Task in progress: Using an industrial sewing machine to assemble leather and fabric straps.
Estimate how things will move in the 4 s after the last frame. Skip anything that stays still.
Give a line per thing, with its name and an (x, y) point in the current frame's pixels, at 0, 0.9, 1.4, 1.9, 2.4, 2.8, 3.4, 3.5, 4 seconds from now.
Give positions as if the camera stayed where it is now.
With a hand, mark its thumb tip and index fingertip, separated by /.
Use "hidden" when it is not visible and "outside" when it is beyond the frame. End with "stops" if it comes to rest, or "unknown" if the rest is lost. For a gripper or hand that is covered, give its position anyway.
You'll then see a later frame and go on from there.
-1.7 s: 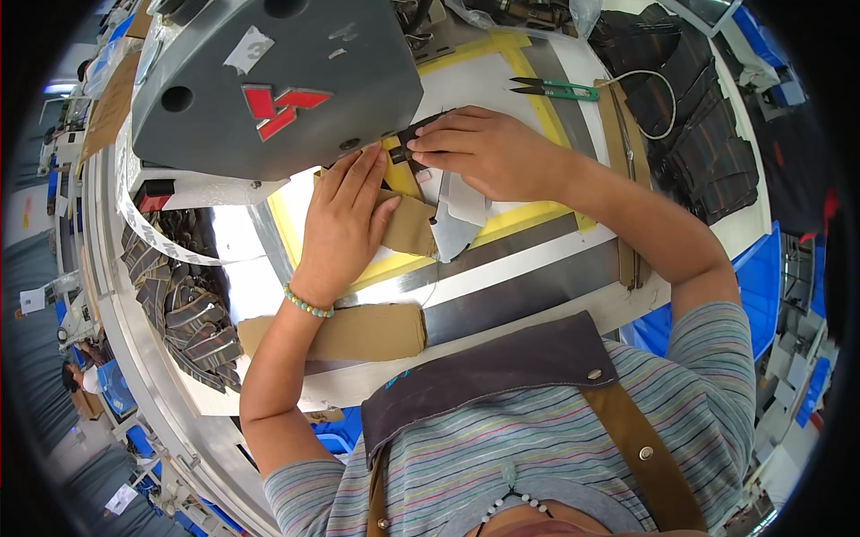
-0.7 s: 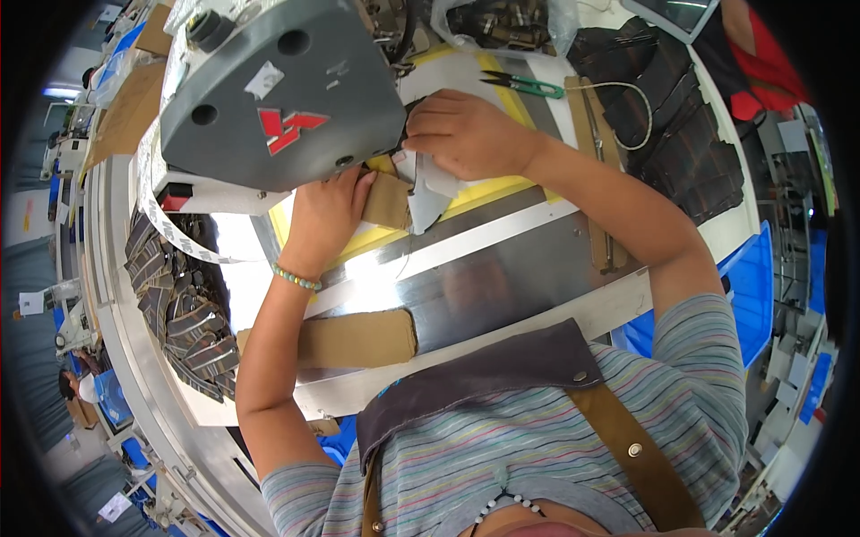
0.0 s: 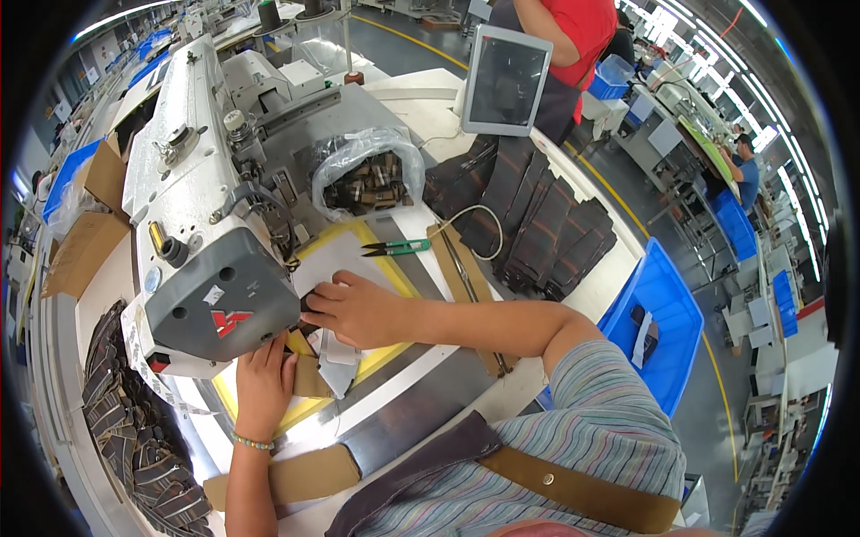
stack of tan fabric strips: (285, 478) (285, 478) (285, 478) (285, 478) (280, 473) (276, 461) (283, 456) stops
left hand: (287, 359)/(280, 328) (297, 353)/(286, 323) (298, 354)/(286, 323) (298, 391)/(286, 352) (348, 465)/(309, 419) (295, 397)/(279, 386) (285, 364)/(265, 338) (285, 363)/(265, 337) (268, 357)/(262, 336)
right hand: (331, 331)/(309, 317) (344, 313)/(314, 308) (345, 311)/(315, 307) (346, 313)/(314, 311) (346, 317)/(315, 312) (346, 318)/(316, 317) (332, 329)/(307, 318) stops

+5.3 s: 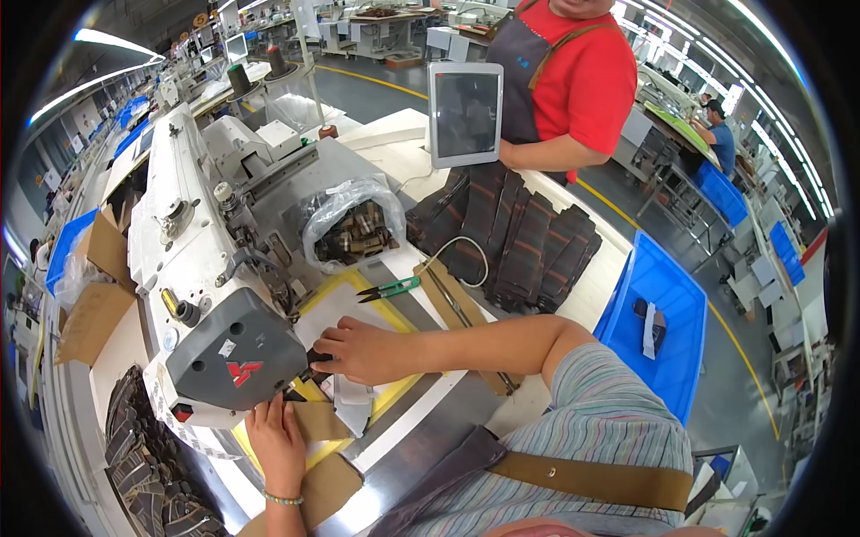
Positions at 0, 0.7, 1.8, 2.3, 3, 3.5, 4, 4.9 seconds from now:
tan, plaid and white fabric assembly: (332, 408) (347, 395) (366, 440) (397, 484) (413, 478) (397, 467) (394, 454) (633, 328)
green thread snips: (391, 289) (391, 289) (391, 289) (396, 296) (405, 308) (375, 373) (381, 339) (389, 339)
left hand: (285, 408)/(279, 394) (289, 400)/(280, 384) (315, 433)/(310, 428) (349, 470)/(336, 457) (356, 465)/(343, 450) (337, 467)/(325, 452) (329, 480)/(319, 468) (360, 484)/(329, 438)
right hand: (348, 375)/(317, 367) (354, 357)/(325, 359) (368, 404)/(346, 391) (394, 295)/(370, 292) (405, 309)/(388, 307) (366, 395)/(369, 386) (368, 357)/(342, 341) (629, 254)/(626, 225)

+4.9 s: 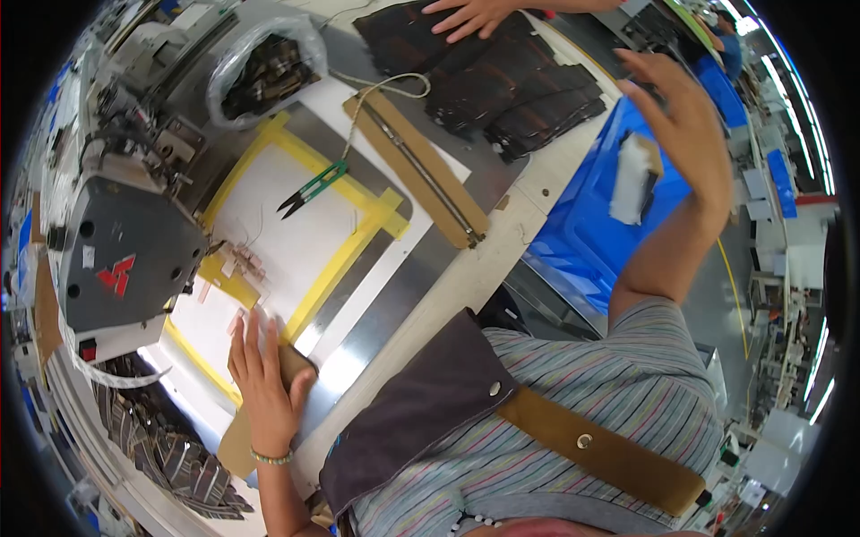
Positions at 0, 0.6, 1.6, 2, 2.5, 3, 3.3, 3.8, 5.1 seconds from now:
plaid zipper strip with tan backing: (417, 168) (389, 134) (280, 390) (186, 389) (171, 407) (171, 407) (170, 408) (182, 372) (162, 348)
stack of tan fabric strips: (266, 409) (272, 413) (273, 406) (273, 406) (274, 402) (282, 393) stops
left hand: (313, 367)/(271, 320) (298, 357)/(266, 318) (286, 415)/(284, 413) (186, 393)/(176, 381) (304, 395)/(248, 350) (203, 354)/(170, 342) (194, 329)/(173, 309) (164, 334)/(162, 332) (297, 369)/(266, 352)
right hand: (622, 85)/(618, 52) (412, 154)/(394, 129) (335, 240)/(332, 251) (369, 179)/(360, 189) (339, 260)/(326, 257) (324, 313)/(301, 313) (322, 318)/(295, 315) (321, 314)/(300, 316) (314, 321)/(297, 317)

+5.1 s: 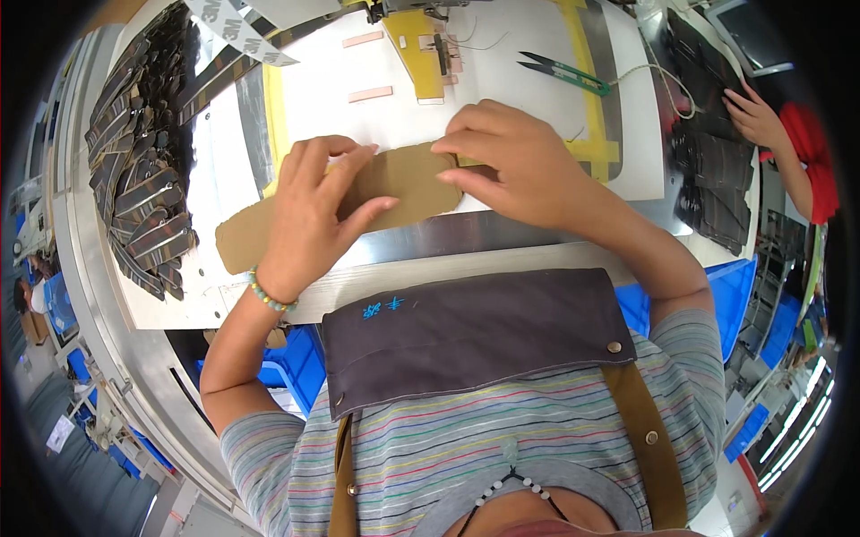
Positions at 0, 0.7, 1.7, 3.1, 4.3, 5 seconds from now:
green thread snips: (567, 74) (567, 74) (579, 46) (596, 59) stops
stack of tan fabric strips: (343, 204) (342, 209) (355, 189) stops
single tan fabric strip: hidden (387, 188) (313, 110) (338, 68) stops
left hand: (379, 194)/(366, 151) (378, 203)/(382, 160) (305, 105)/(310, 104) (365, 53)/(358, 61) (262, 126)/(268, 85) (208, 67)/(208, 50)
right hand: (455, 169)/(442, 149) (441, 187)/(443, 175) (549, 70)/(535, 45) (496, 60)/(488, 45) (473, 110)/(447, 79) (444, 112)/(422, 77)

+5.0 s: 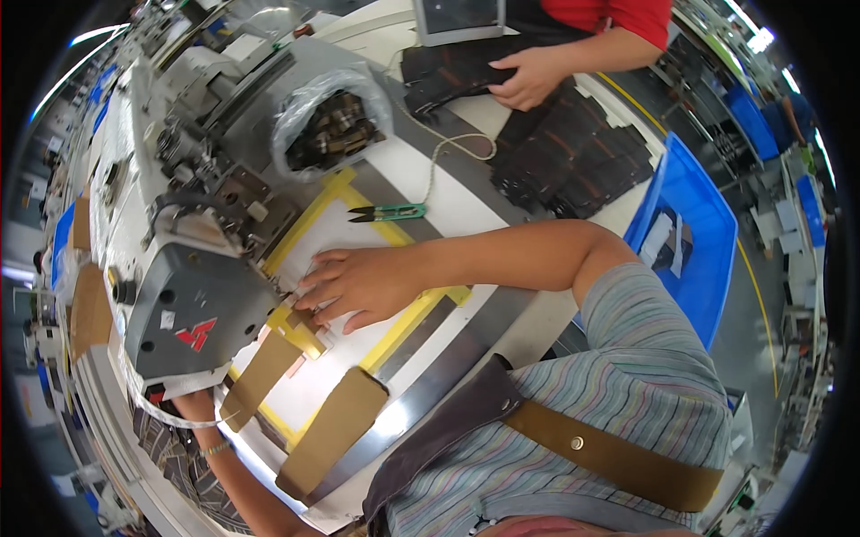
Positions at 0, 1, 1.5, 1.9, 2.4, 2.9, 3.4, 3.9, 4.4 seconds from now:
plaid zipper strip with tan backing: hidden (354, 431) (340, 430) (351, 439) (351, 445) (353, 442) (250, 395) (272, 366) (278, 359)
left hand: (197, 371)/(188, 358) (333, 430)/(318, 427) (312, 437)/(302, 447) (352, 437)/(334, 429) (355, 464)/(326, 455) (337, 448)/(326, 443) (243, 385)/(242, 382) (264, 349)/(259, 343) (281, 337)/(274, 333)
right hand: (350, 330)/(319, 320) (384, 439)/(347, 419) (367, 424)/(344, 410) (378, 442)/(380, 418) (378, 443)/(368, 426) (371, 452)/(352, 436) (356, 301)/(345, 296) (367, 321)/(332, 316) (366, 320)/(332, 315)

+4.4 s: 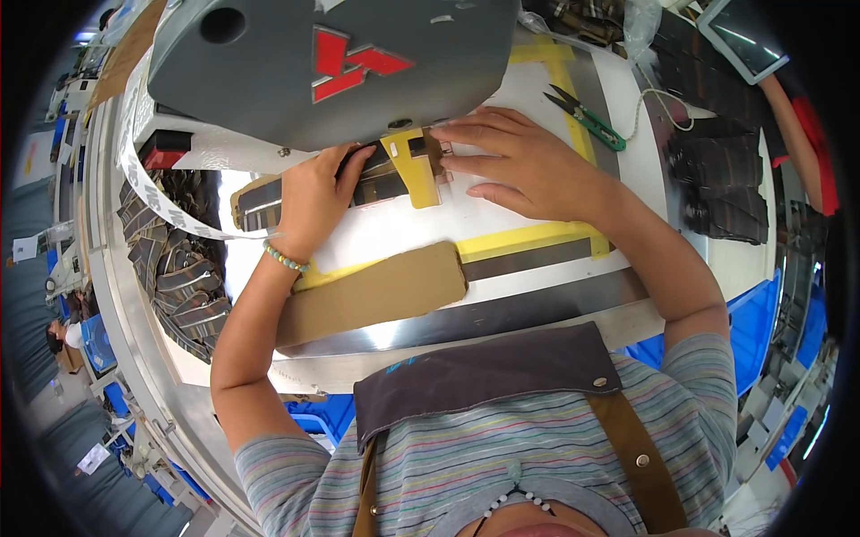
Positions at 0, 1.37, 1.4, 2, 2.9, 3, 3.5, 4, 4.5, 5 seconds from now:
plaid zipper strip with tan backing: (347, 177) (322, 177) (317, 186) (339, 178) stops
left hand: (362, 155)/(356, 147) (367, 210)/(364, 163) (368, 212)/(365, 165) (387, 232)/(396, 175) (370, 225)/(376, 178) (368, 223)/(375, 177) (364, 212)/(371, 177) (360, 205)/(363, 166) (351, 191)/(362, 165) (359, 195)/(371, 167)
right hand: (477, 197)/(448, 168) (467, 206)/(439, 175) (468, 210)/(439, 178) (486, 193)/(455, 157) (476, 200)/(448, 157) (474, 201)/(446, 160) (465, 195)/(445, 154) (463, 196)/(443, 147) (463, 194)/(444, 143) (471, 189)/(450, 136)

